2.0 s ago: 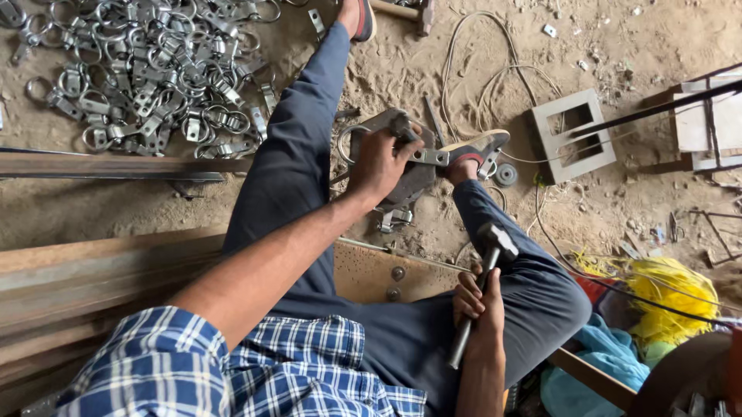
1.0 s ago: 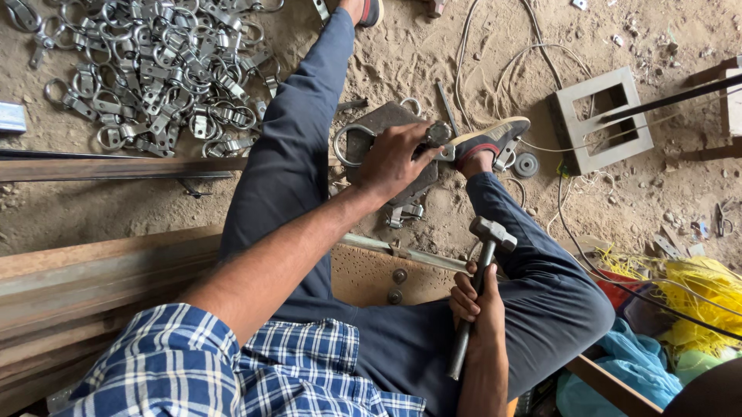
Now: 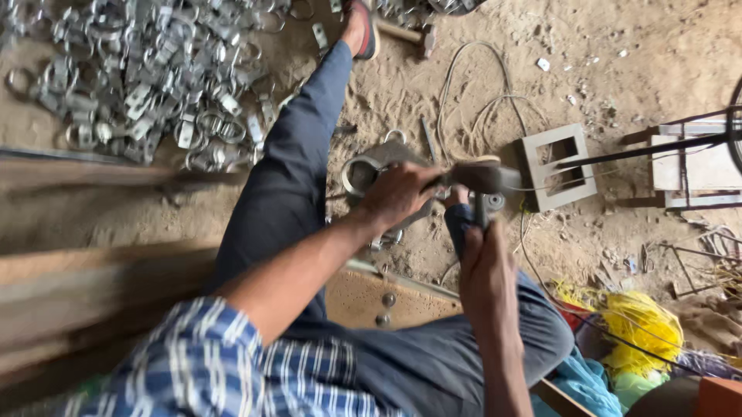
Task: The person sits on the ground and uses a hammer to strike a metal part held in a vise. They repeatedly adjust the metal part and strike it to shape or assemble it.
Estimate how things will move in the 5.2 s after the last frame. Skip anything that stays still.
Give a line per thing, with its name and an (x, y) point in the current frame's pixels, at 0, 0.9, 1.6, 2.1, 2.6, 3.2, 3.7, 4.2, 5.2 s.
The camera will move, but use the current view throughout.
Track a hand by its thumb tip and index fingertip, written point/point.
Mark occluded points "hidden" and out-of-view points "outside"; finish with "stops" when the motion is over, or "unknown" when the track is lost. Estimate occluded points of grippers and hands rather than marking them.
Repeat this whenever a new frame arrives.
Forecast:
steel-handled hammer: (482, 220) (480, 307) (480, 304) (477, 295) (533, 255) (464, 336) (494, 385) outside (547, 254)
steel punch with mushroomed head: (439, 180) (434, 163) (440, 175) (461, 186) (457, 189) (455, 194) (436, 295) (439, 391) (409, 29)
metal strap with ring: (388, 181) (411, 183) stops
left hand: (447, 183)/(448, 167) (452, 175)/(448, 170) (455, 191)/(451, 179) (461, 197)/(457, 184) (457, 197)/(455, 184) (462, 206)/(456, 196) (453, 318)/(446, 303) (458, 411)/(459, 387) (426, 49)/(432, 68)
right hand: (471, 230)/(472, 230) (496, 297)/(473, 302) (493, 293)/(471, 297) (487, 289)/(465, 298) (499, 258)/(510, 248) (483, 328)/(459, 330) (532, 373)/(490, 375) outside (544, 244)/(527, 253)

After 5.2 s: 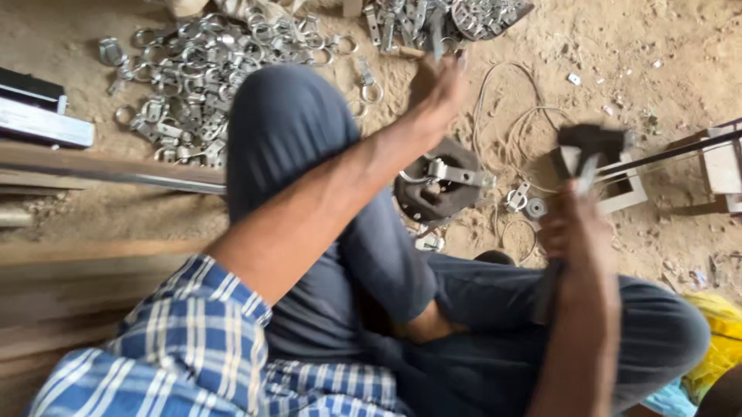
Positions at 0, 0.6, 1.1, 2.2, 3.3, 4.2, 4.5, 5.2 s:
steel-handled hammer: (576, 197) (503, 192) (502, 195) (504, 209) stops
steel punch with mushroomed head: (437, 46) (433, 119) (435, 136) (448, 128) (439, 120) (427, 77) (424, 83) (421, 80)
left hand: (453, 58)/(456, 75) (428, 127)/(420, 120) (442, 167)/(421, 124) (443, 143)/(437, 138) (444, 126)/(431, 134) (426, 65)/(430, 89) (423, 70)/(429, 88) (424, 76)/(424, 95)
right hand: (572, 189)/(559, 200) (495, 193)/(491, 194) (491, 191)/(491, 207) (491, 213)/(491, 198) (498, 210)/(494, 209) (493, 212)/(493, 207) (491, 214)/(492, 210) (490, 211)/(488, 204)

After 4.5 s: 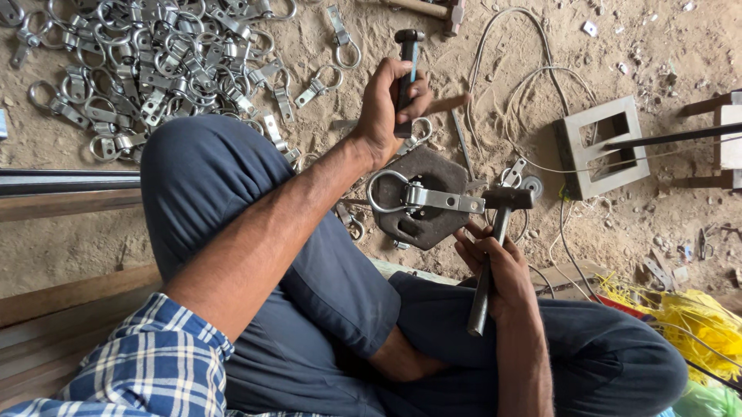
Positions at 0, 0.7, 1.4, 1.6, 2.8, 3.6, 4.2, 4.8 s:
steel-handled hammer: (496, 239) (495, 236) (496, 219) (519, 224) (502, 241) stops
steel punch with mushroomed head: (406, 79) (402, 71) (391, 82) (403, 89) (385, 80) (375, 71) stops
left hand: (405, 62)/(412, 85) (406, 67)/(405, 93) (398, 71)/(400, 100) (408, 75)/(410, 102) (398, 92)/(400, 90) (386, 85)/(386, 94) (402, 96)/(386, 84) (407, 98)/(387, 84)
right hand: (482, 240)/(483, 235) (481, 236)/(480, 226) (483, 232)/(487, 218) (498, 232)/(502, 224) (493, 230)/(495, 226) stops

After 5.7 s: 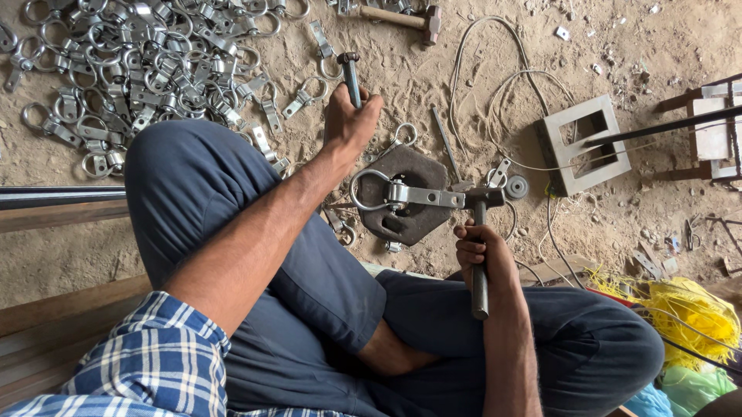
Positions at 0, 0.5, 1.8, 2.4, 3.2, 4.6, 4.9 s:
steel-handled hammer: (479, 236) (479, 237) (493, 241) (508, 245) (498, 241) (470, 252) (429, 259)
steel punch with mushroomed head: (352, 85) (352, 86) (349, 115) (489, 154) (341, 135) (377, 176) (381, 182)
left hand: (375, 104)/(364, 101) (374, 104)/(363, 101) (349, 155)/(353, 139) (470, 163)/(477, 160) (351, 155)/(340, 155) (383, 185)/(371, 168) (386, 197)/(379, 178)
right hand: (471, 228)/(473, 222) (471, 230)/(472, 223) (487, 229)/(488, 227) (501, 230)/(503, 227) (491, 230)/(492, 226) (481, 247)/(453, 252) (426, 264)/(416, 278)

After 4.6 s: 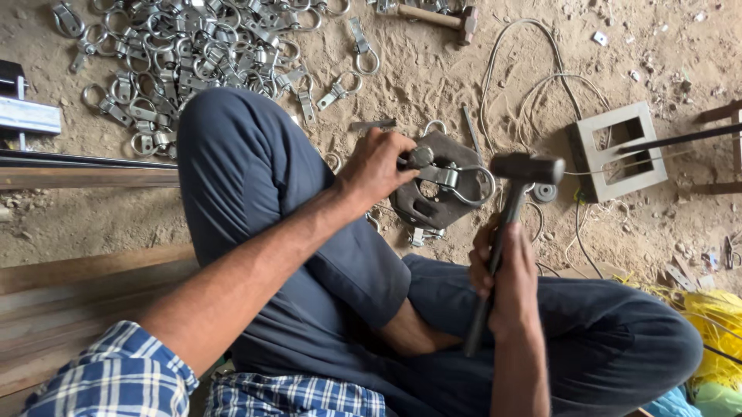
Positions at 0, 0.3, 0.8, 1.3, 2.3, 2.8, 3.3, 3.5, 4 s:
steel-handled hammer: (506, 227) (465, 230) (652, 246) (491, 258) (509, 262) (489, 261) (510, 210) (489, 221) (484, 238)
left hand: (420, 167)/(411, 149) (423, 178)/(418, 159) (416, 183)/(412, 168) (424, 181)/(414, 165) (414, 167)/(407, 147) (417, 166)/(410, 142) (418, 171)/(409, 151) (416, 178)/(415, 161) (407, 168)/(402, 154)
right hand: (517, 222)/(489, 227) (463, 232)/(450, 248) (467, 243)/(467, 241) (495, 263)/(468, 276) (525, 259)/(492, 268) (506, 253)/(473, 266) (475, 237)/(478, 242) (480, 222)/(474, 231) (504, 225)/(474, 240)

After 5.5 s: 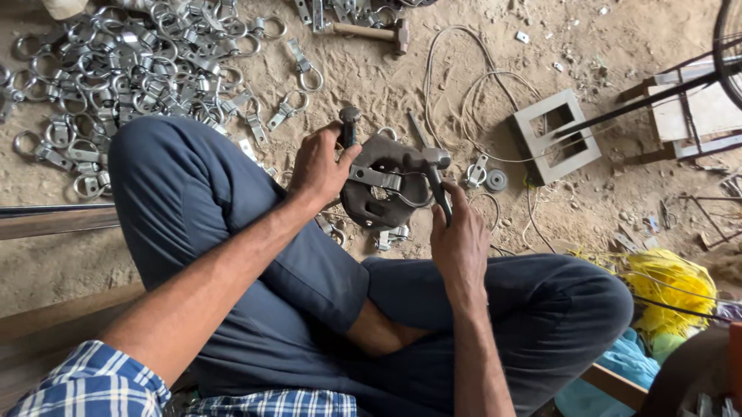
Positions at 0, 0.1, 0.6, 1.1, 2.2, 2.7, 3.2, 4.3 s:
steel-handled hammer: (442, 197) (441, 199) (441, 201) (442, 200) (454, 190) (456, 188) (426, 208) (451, 249)
steel punch with mushroomed head: (348, 130) (348, 128) (332, 156) (336, 158) (341, 153) (357, 155) (367, 162) (343, 153)
left hand: (359, 147)/(343, 145) (358, 145)/(342, 140) (351, 170)/(346, 157) (353, 175)/(344, 159) (359, 169)/(352, 156) (364, 174)/(356, 153) (368, 178)/(358, 157) (360, 166)/(343, 143)
right hand: (437, 208)/(446, 185) (437, 208)/(446, 186) (437, 207)/(445, 184) (435, 206)/(445, 184) (451, 201)/(459, 178) (449, 198)/(455, 188) (434, 226)/(424, 228) (466, 242)/(437, 250)

